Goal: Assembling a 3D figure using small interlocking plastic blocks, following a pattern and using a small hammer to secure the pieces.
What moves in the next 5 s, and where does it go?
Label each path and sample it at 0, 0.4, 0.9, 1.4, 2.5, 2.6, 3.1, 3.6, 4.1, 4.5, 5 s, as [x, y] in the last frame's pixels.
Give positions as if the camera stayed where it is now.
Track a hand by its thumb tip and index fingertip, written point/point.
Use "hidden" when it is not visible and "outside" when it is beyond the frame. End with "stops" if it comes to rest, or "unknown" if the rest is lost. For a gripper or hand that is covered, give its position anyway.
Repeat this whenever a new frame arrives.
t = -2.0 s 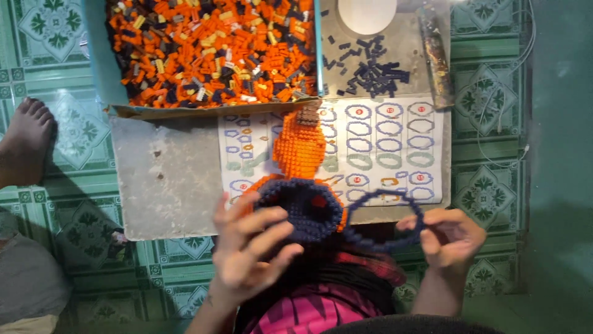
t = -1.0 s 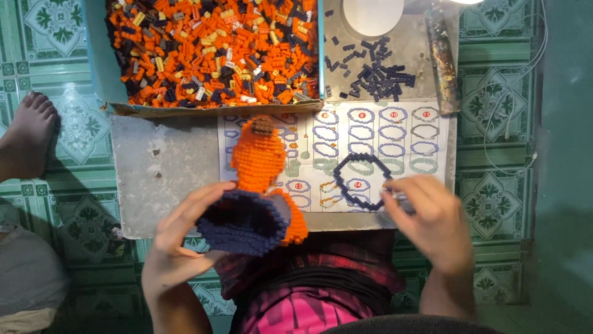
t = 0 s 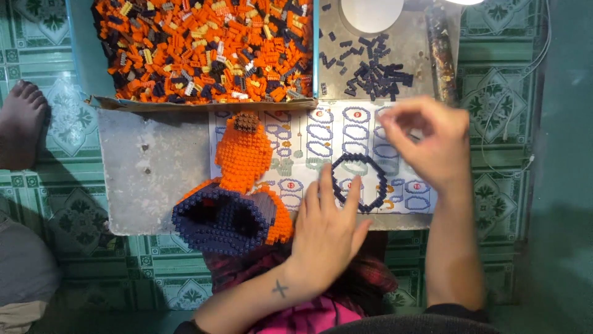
navy block ring: [358, 184] [369, 193] [371, 199] [361, 212] stops
small navy block: [381, 119] [375, 168] [387, 180] [389, 187] [362, 186] [361, 186] hidden hidden hidden hidden hidden
left hand: [366, 221]/[355, 177] [352, 215]/[348, 187] [357, 234]/[347, 165] [344, 204]/[348, 174] [343, 209]/[354, 184] stops
right hand: [382, 124]/[383, 115] [377, 174]/[377, 162] [385, 185]/[394, 177] [391, 184]/[397, 180] [373, 194]/[368, 180] [373, 194]/[367, 180] [373, 197]/[368, 182] [373, 194]/[370, 180] [370, 191]/[366, 178] [370, 185]/[365, 182] [367, 186]/[363, 183]

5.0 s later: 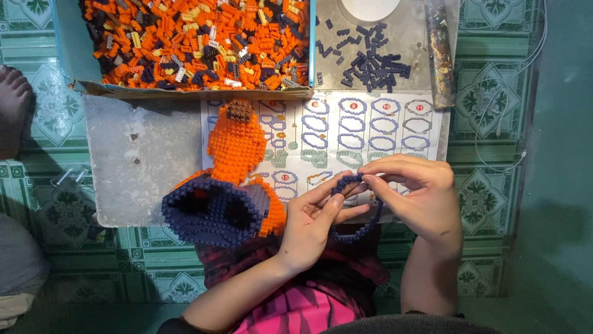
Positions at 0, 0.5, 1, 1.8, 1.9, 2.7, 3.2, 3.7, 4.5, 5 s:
navy block ring: [357, 208] [356, 208] [354, 210] [355, 209] [359, 212] [355, 210] [348, 187] [358, 169] [351, 151] [350, 155]
left hand: [342, 198]/[350, 173] [343, 198]/[349, 173] [344, 200]/[351, 176] [351, 218]/[365, 191] [356, 222]/[370, 194] [354, 216]/[355, 202] [316, 172]/[316, 163] [338, 191]/[317, 154] [341, 309]/[355, 304] [193, 305]/[187, 294]
right hand: [367, 178]/[363, 175] [365, 179]/[363, 175] [367, 182]/[364, 181] [380, 204]/[386, 196] [385, 208]/[393, 200] [370, 214]/[368, 202] [376, 193]/[379, 170] [388, 175]/[391, 156] [304, 189]/[318, 135] [342, 186]/[345, 156]

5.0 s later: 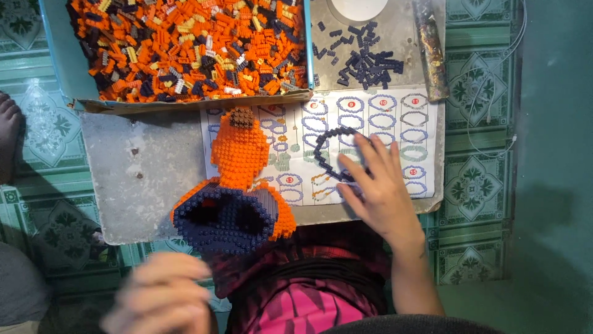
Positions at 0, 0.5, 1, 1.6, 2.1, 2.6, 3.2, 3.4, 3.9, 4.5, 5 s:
navy block ring: [344, 154] [346, 157] [345, 161] [351, 170] [350, 170] [349, 171] [346, 172] [347, 177] [350, 188] [292, 211] [235, 220]
left hand: [200, 318]/[194, 308] [192, 243]/[193, 187] [194, 239]/[201, 190] [193, 240]/[203, 189] [193, 241]/[203, 189] [191, 242]/[202, 189] [192, 240]/[202, 189] [192, 240]/[203, 189] [193, 240]/[203, 188] [216, 256]/[198, 198] [232, 255]/[196, 204]
right hand: [338, 184]/[338, 155] [360, 190]/[369, 165] [370, 187]/[372, 171] [373, 198]/[378, 180] [364, 200]/[377, 172] [362, 200]/[381, 170] [362, 201]/[378, 171] [363, 203]/[378, 175] [367, 211]/[380, 185] [312, 242]/[333, 198] [259, 244]/[272, 207]

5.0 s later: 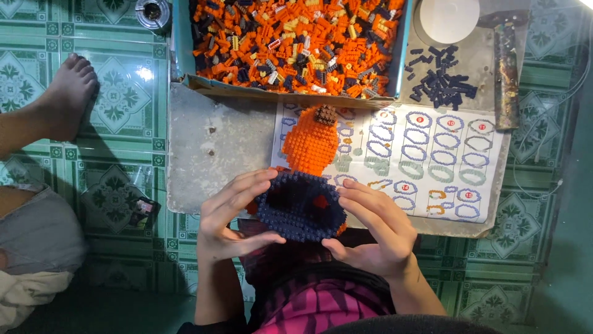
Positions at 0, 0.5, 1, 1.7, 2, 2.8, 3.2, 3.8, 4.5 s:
left hand: [288, 240]/[271, 184] [288, 243]/[274, 191] [281, 239]/[274, 188] [261, 208]/[257, 193] [262, 206]/[257, 190] [258, 199]/[254, 193] [261, 207]/[257, 192] [278, 227]/[267, 192] [291, 231]/[275, 185]
right hand: [320, 234]/[341, 200] [324, 236]/[344, 201] [328, 237]/[346, 201] [328, 236]/[345, 213] [337, 231]/[352, 217] [338, 227]/[349, 214] [341, 220]/[350, 214] [329, 232]/[341, 214] [316, 228]/[345, 213]

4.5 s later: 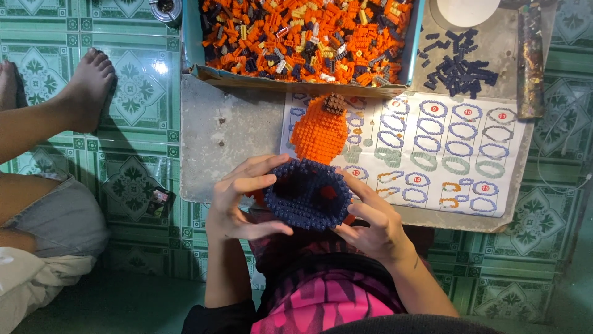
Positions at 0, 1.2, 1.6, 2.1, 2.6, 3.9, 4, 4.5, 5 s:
navy block ring: [308, 194] [369, 203] [371, 203] [373, 213] [433, 261] [450, 165] [451, 164] [458, 163] [470, 180]
orange and navy block figure: [311, 169] [359, 176] [361, 175] [361, 180] [363, 177] [359, 182] [359, 182] [359, 182] [358, 175]
left hand: [297, 222]/[281, 176] [351, 237]/[334, 189] [339, 226]/[331, 193] [337, 231]/[331, 205] [385, 279]/[392, 264] [292, 173]/[295, 160] [294, 172]/[297, 159] [299, 182]/[300, 173] [323, 213]/[320, 206]
right hand: [323, 220]/[351, 205] [385, 219]/[421, 207] [382, 228]/[423, 208] [366, 252]/[381, 224] [410, 278]/[428, 253] [422, 184]/[432, 149] [422, 184]/[432, 148] [433, 180]/[439, 148] [447, 204]/[452, 167]

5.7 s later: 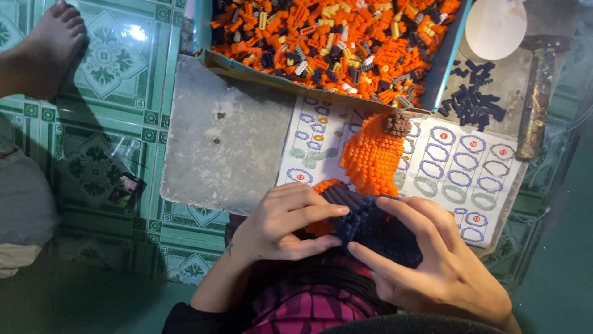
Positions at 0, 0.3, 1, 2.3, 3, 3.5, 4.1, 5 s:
navy block ring: [387, 232] [385, 232] [384, 233] [378, 232] stops
small worn hammer: [537, 97] [537, 97] [537, 97] [537, 97] [537, 97] [537, 97] [537, 97] [555, 98]
left hand: [337, 243]/[343, 212] [334, 241]/[343, 212] [332, 240]/[341, 212] [355, 257]/[337, 229] [363, 260]/[358, 222] [362, 259]/[366, 215] [360, 261]/[367, 206] [355, 249]/[369, 212]
right hand: [378, 269]/[356, 244] [378, 271]/[352, 243] [380, 275]/[350, 241] [383, 268]/[396, 208] [386, 267]/[397, 206] [384, 267]/[409, 200] [442, 255]/[445, 200] [550, 159]/[585, 105]

